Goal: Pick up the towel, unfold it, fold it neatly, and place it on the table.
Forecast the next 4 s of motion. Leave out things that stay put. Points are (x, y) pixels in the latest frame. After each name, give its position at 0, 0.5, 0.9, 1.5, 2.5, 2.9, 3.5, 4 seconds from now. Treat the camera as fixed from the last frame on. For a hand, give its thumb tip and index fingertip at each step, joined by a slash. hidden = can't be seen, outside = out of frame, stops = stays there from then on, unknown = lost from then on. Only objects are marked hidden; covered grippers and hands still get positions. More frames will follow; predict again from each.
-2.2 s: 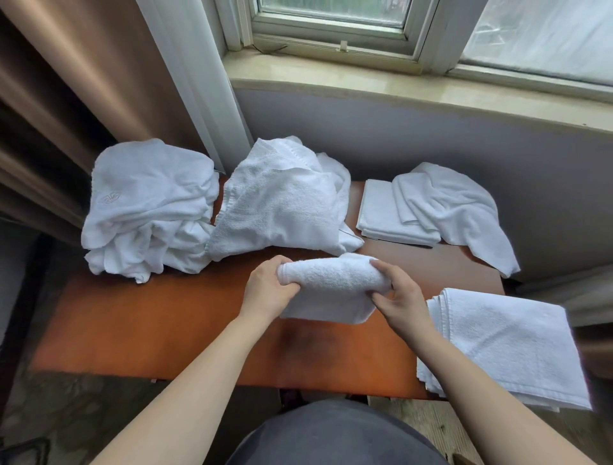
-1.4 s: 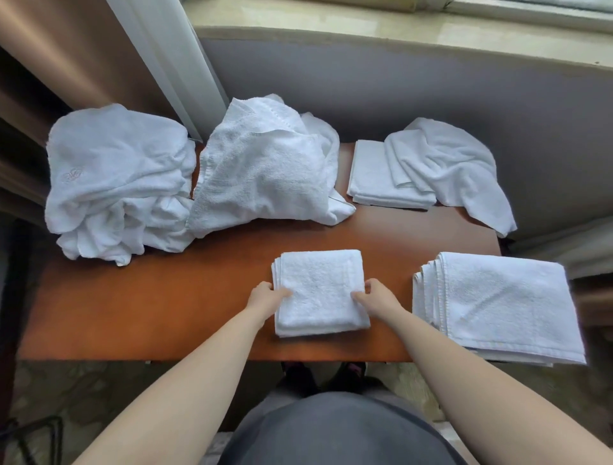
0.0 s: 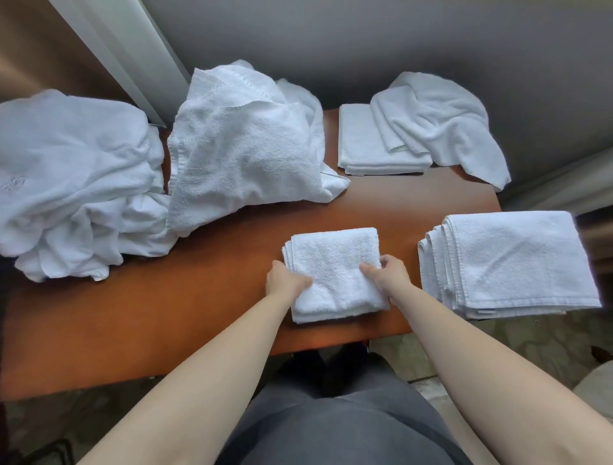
white folded towel: (335, 274) (343, 272) (350, 262) (456, 233) (490, 253) (480, 257) (487, 258) (487, 258)
left hand: (311, 281)/(288, 273) (316, 275)/(312, 268) (323, 264)/(323, 256) (419, 233)/(424, 223) (481, 255)/(457, 253) (472, 261)/(450, 261) (466, 181)/(430, 171) (414, 142)/(398, 130)
right hand: (362, 263)/(370, 265) (368, 259)/(378, 264) (382, 253)/(390, 253) (533, 222)/(524, 233) (568, 250)/(570, 247) (561, 256)/(562, 255) (577, 157)/(581, 133) (456, 143)/(461, 131)

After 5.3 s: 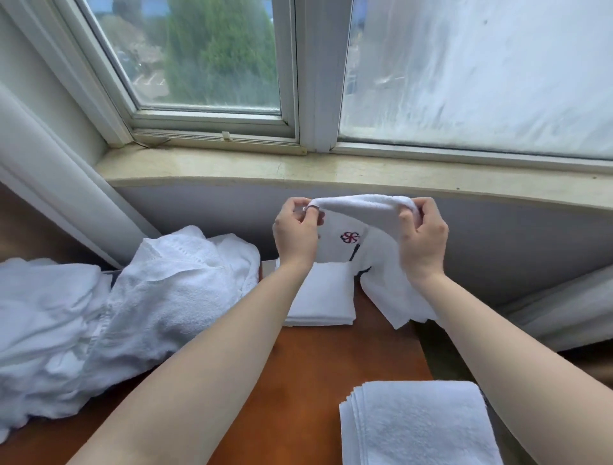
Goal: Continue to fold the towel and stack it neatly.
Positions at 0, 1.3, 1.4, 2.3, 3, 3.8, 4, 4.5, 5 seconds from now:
white towel with red flower logo: (374, 240) (297, 334) (298, 334) (298, 329) (298, 330) (266, 344) (262, 344) (263, 342) (269, 337)
left hand: (312, 206)/(313, 205) (240, 421)/(250, 399) (249, 421)/(256, 399) (230, 365)/(230, 354) (219, 353)/(227, 348) (163, 319)/(169, 338) (162, 320)/(167, 344) (168, 347)/(166, 360) (144, 321)/(151, 324)
right hand: (408, 208)/(404, 214) (321, 285)/(323, 279) (316, 284)/(318, 275) (317, 283)/(346, 268) (323, 257)/(341, 267) (315, 314)/(321, 315) (302, 311)/(312, 303) (306, 286)/(308, 298) (336, 295)/(339, 293)

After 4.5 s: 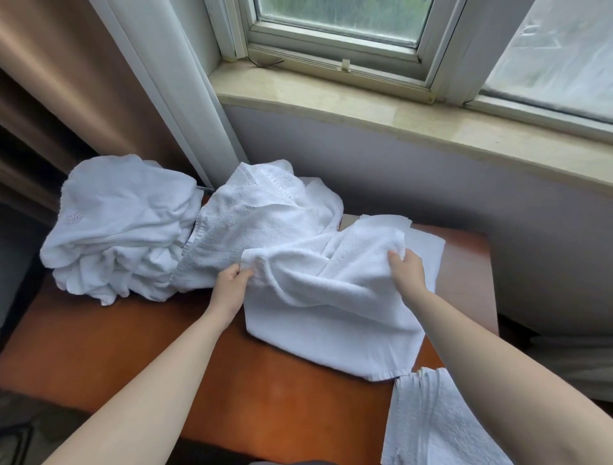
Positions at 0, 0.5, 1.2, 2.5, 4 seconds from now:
white towel with red flower logo: (332, 292) (352, 301) (381, 297) (258, 257) (270, 361)
left hand: (252, 270)/(250, 281) (251, 241)/(256, 246) (218, 195)/(228, 202) (103, 153)/(93, 155) (187, 284)/(187, 278)
right hand: (394, 252)/(392, 265) (440, 271)/(438, 270) (556, 220)/(559, 212) (473, 212)/(472, 217) (367, 307)/(380, 304)

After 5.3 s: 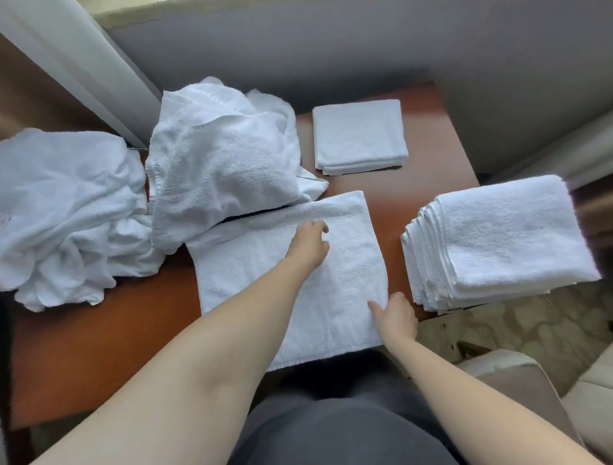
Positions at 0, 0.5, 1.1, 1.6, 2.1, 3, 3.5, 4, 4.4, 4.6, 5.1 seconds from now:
white towel with red flower logo: (297, 283) (332, 286) (353, 271) (299, 281) (279, 288) (283, 286) (286, 271) (294, 259) (301, 284) (305, 289) (308, 287)
left hand: (323, 239)/(324, 228) (363, 194)/(355, 198) (393, 154)/(385, 167) (281, 189)/(288, 191) (222, 231)/(225, 233) (265, 284)/(255, 282) (251, 268)/(240, 250) (252, 267)/(247, 255) (257, 256)/(251, 255) (260, 283)/(240, 275) (278, 293)/(260, 291)
right hand: (372, 300)/(391, 303) (384, 309)/(392, 313) (418, 299)/(430, 304) (318, 328)/(331, 329) (254, 356)/(269, 349) (318, 266)/(319, 268) (329, 252)/(320, 236) (338, 240)/(333, 227) (333, 227)/(334, 214) (347, 246)/(362, 228) (345, 268)/(351, 266)

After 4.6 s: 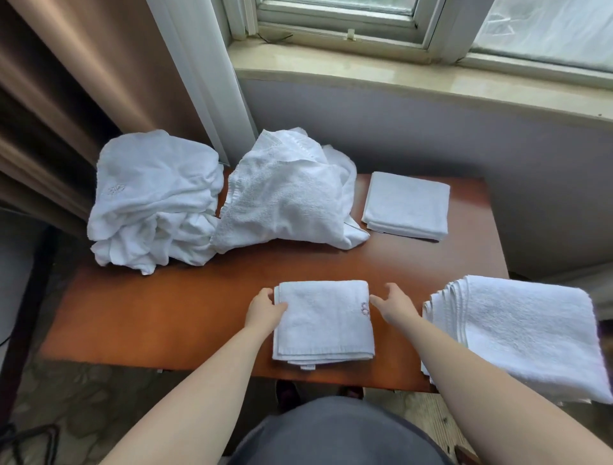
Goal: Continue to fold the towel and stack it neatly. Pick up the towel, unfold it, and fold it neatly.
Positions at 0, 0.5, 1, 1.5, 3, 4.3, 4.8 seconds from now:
white towel with red flower logo: (324, 321) (327, 326) (330, 307) (395, 275) (484, 326) (519, 322) (519, 322)
left hand: (286, 302)/(270, 290) (297, 318)/(282, 310) (286, 295)/(298, 291) (342, 256)/(342, 255) (481, 320)/(468, 320) (266, 225)/(248, 206) (216, 214)/(212, 205)
right hand: (371, 295)/(389, 284) (364, 315)/(369, 315) (364, 294)/(360, 297) (451, 270)/(443, 272) (597, 332)/(585, 330) (341, 221)/(343, 223) (282, 211)/(285, 215)

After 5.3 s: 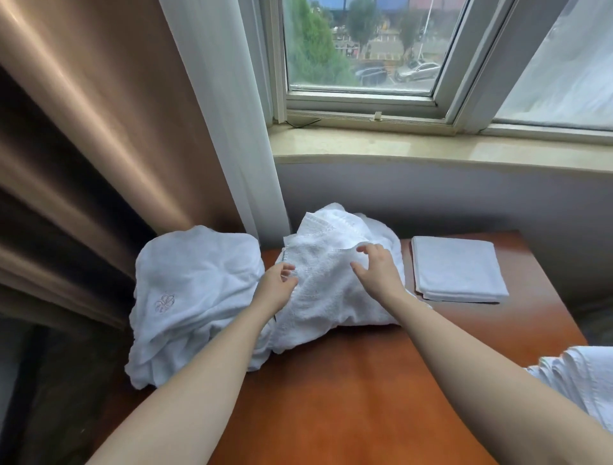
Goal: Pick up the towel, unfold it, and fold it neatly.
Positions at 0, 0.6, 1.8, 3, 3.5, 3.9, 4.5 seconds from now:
white terry towel: (330, 283) (340, 285) (335, 277) (342, 250) (350, 262) (349, 263) (344, 250)
left hand: (296, 276)/(295, 269) (348, 266)/(338, 262) (291, 230)/(285, 233) (278, 199)/(270, 209) (285, 260)/(272, 257) (295, 261)/(294, 268) (268, 195)/(281, 209)
right hand: (353, 262)/(358, 251) (369, 251)/(369, 248) (371, 250)/(375, 228) (404, 219)/(403, 223) (409, 219)/(417, 230) (408, 236)/(408, 247) (425, 216)/(416, 225)

